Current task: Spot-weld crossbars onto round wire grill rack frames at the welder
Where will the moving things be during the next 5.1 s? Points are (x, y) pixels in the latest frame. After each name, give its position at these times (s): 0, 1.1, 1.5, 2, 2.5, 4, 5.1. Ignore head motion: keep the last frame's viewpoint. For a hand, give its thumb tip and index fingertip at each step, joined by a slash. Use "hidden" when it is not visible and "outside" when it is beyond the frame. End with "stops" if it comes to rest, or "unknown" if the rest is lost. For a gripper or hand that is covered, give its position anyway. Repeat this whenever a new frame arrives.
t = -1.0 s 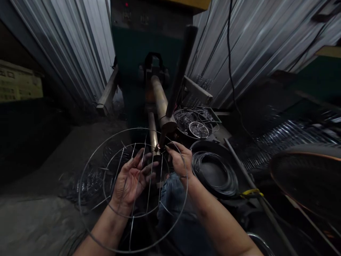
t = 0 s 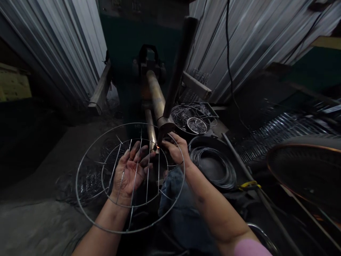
round wire grill rack: (132, 176) (129, 171) (129, 170) (130, 176) (129, 171) (138, 192) (131, 178)
left hand: (130, 152)/(139, 143) (135, 156)/(133, 141) (120, 154)/(140, 141) (136, 169)/(132, 146) (132, 162)/(128, 143) (151, 180)/(156, 163) (144, 167)/(143, 150)
right hand: (163, 142)/(163, 136) (162, 140)/(162, 140) (170, 166)/(170, 154) (168, 146)/(167, 144) (163, 140)/(162, 139) (179, 168)/(177, 159) (165, 140)/(162, 139)

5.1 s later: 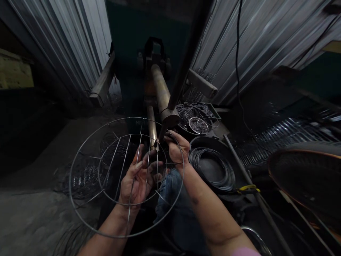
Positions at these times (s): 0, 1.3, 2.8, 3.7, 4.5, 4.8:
round wire grill rack: (129, 173) (123, 169) (128, 176) (130, 169) (140, 168) (141, 167)
left hand: (143, 162)/(143, 145) (146, 154)/(143, 140) (147, 150)/(138, 137) (143, 145)/(131, 134) (142, 144)/(130, 137) (143, 147)/(130, 138)

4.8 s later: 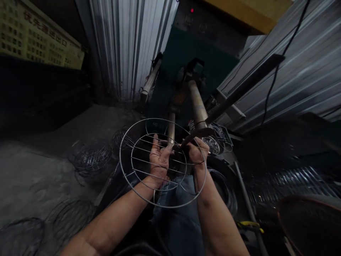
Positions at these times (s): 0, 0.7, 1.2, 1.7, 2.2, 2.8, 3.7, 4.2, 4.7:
round wire grill rack: (161, 161) (162, 155) (161, 155) (163, 157) (162, 153) (168, 158) (14, 231) outside outside
left hand: (172, 145)/(158, 134) (109, 174)/(105, 160) (122, 156)/(129, 151) (124, 158)/(130, 156) (125, 154)/(131, 152) (134, 167)/(148, 159) (22, 227)/(38, 217) unknown
right hand: (185, 140)/(185, 141) (185, 142)/(186, 140) (198, 164)/(203, 160) (198, 164)/(203, 161) (196, 163)/(201, 162) (194, 180)/(196, 174) (191, 200)/(196, 192) (186, 193)/(192, 187) (175, 193)/(185, 185)

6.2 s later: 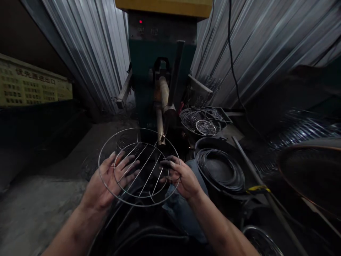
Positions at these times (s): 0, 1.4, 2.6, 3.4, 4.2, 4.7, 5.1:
round wire grill rack: (140, 168) (147, 160) (141, 157) (138, 153) (138, 148) (139, 146) (144, 159)
left hand: (119, 155)/(127, 150) (135, 145)/(155, 141) (133, 141)/(152, 138) (131, 148)/(149, 135) (130, 142)/(147, 130) (141, 140)/(151, 131) (151, 150)/(147, 134)
right hand: (170, 162)/(169, 159) (172, 134)/(174, 130) (168, 129)/(168, 127) (170, 134)/(172, 134) (168, 130)/(169, 128) (173, 150)/(174, 146) (170, 133)/(171, 133)

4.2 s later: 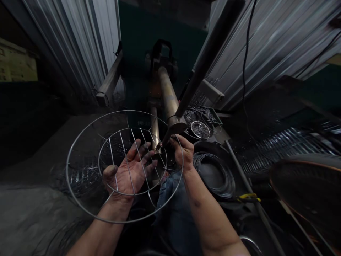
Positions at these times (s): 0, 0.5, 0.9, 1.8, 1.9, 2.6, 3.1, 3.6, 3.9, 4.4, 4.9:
round wire grill rack: (128, 164) (129, 161) (136, 181) (139, 180) (142, 180) (147, 180) (150, 177) (137, 180) (128, 174) (134, 166) (135, 179)
left hand: (116, 163)/(141, 140) (133, 158)/(147, 140) (147, 175)/(142, 147) (146, 171)/(136, 149) (148, 171)/(136, 149) (152, 175)/(138, 151) (150, 184)/(137, 152) (151, 186)/(129, 153) (147, 176)/(120, 150) (137, 171)/(128, 150) (131, 164)/(147, 152)
right hand: (169, 139)/(169, 136) (176, 169)/(176, 163) (172, 144)/(172, 144) (167, 139)/(165, 140) (167, 138)/(165, 139) (163, 137)/(164, 140) (181, 162)/(182, 151) (173, 148)/(174, 146) (172, 165)/(172, 156) (174, 148)/(176, 146) (170, 145)/(171, 144)

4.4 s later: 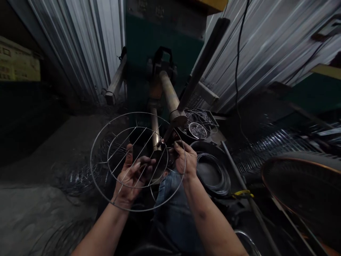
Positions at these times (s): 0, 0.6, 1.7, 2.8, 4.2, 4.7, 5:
round wire grill rack: (138, 159) (138, 171) (141, 166) (136, 167) (136, 155) (136, 156) (135, 168)
left hand: (141, 163)/(131, 145) (136, 156)/(150, 147) (143, 153)/(153, 146) (152, 157)/(153, 144) (148, 144)/(150, 136) (145, 143)/(154, 135) (152, 153)/(150, 135)
right hand: (174, 143)/(176, 142) (171, 140)/(171, 140) (167, 135)/(168, 134) (176, 145)/(178, 147) (168, 137)/(171, 138) (174, 161)/(175, 158) (176, 145)/(178, 146)

